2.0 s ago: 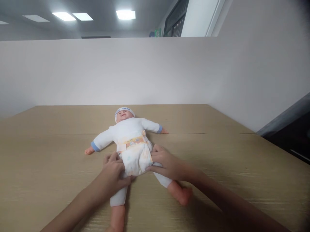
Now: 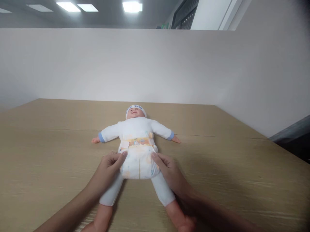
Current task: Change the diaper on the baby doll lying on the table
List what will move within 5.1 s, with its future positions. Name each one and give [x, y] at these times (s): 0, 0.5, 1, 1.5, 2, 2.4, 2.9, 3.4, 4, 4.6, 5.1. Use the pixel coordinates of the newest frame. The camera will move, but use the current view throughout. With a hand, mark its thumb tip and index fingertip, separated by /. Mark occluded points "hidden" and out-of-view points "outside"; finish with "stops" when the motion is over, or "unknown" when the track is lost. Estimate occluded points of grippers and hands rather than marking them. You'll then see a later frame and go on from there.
left hand: [128, 152]/[117, 169] [131, 162]/[128, 169] [128, 162]/[129, 166] [133, 181]/[129, 179] [131, 175]/[131, 173] [133, 173]/[135, 167] [131, 164]/[133, 169] [129, 155]/[125, 171] [129, 155]/[119, 169] [123, 152]/[122, 165] [134, 168]/[133, 170]
right hand: [151, 152]/[149, 165] [149, 160]/[147, 166] [147, 165]/[146, 161] [143, 179]/[143, 170] [145, 170]/[144, 167] [145, 169]/[144, 162] [147, 160]/[144, 166] [148, 159]/[143, 161] [153, 152]/[155, 168] [153, 152]/[154, 168] [144, 180]/[143, 162]

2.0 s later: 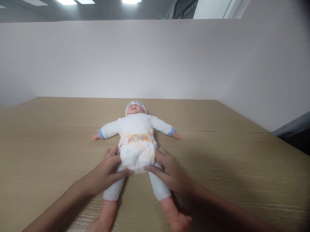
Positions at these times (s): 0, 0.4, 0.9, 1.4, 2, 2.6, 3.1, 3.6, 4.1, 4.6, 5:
left hand: [132, 170]/[132, 168] [133, 168]/[135, 163] [131, 160]/[133, 165] [129, 151]/[125, 166] [129, 150]/[119, 164] [123, 147]/[123, 160] [134, 163]/[133, 165] [131, 161]/[130, 163] [134, 173]/[132, 165] [134, 172]/[133, 164] [134, 164]/[134, 161]
right hand: [145, 165]/[144, 162] [145, 164]/[144, 157] [148, 155]/[144, 161] [148, 154]/[143, 156] [153, 147]/[156, 163] [153, 147]/[154, 163] [144, 175]/[144, 157] [145, 167]/[145, 157] stops

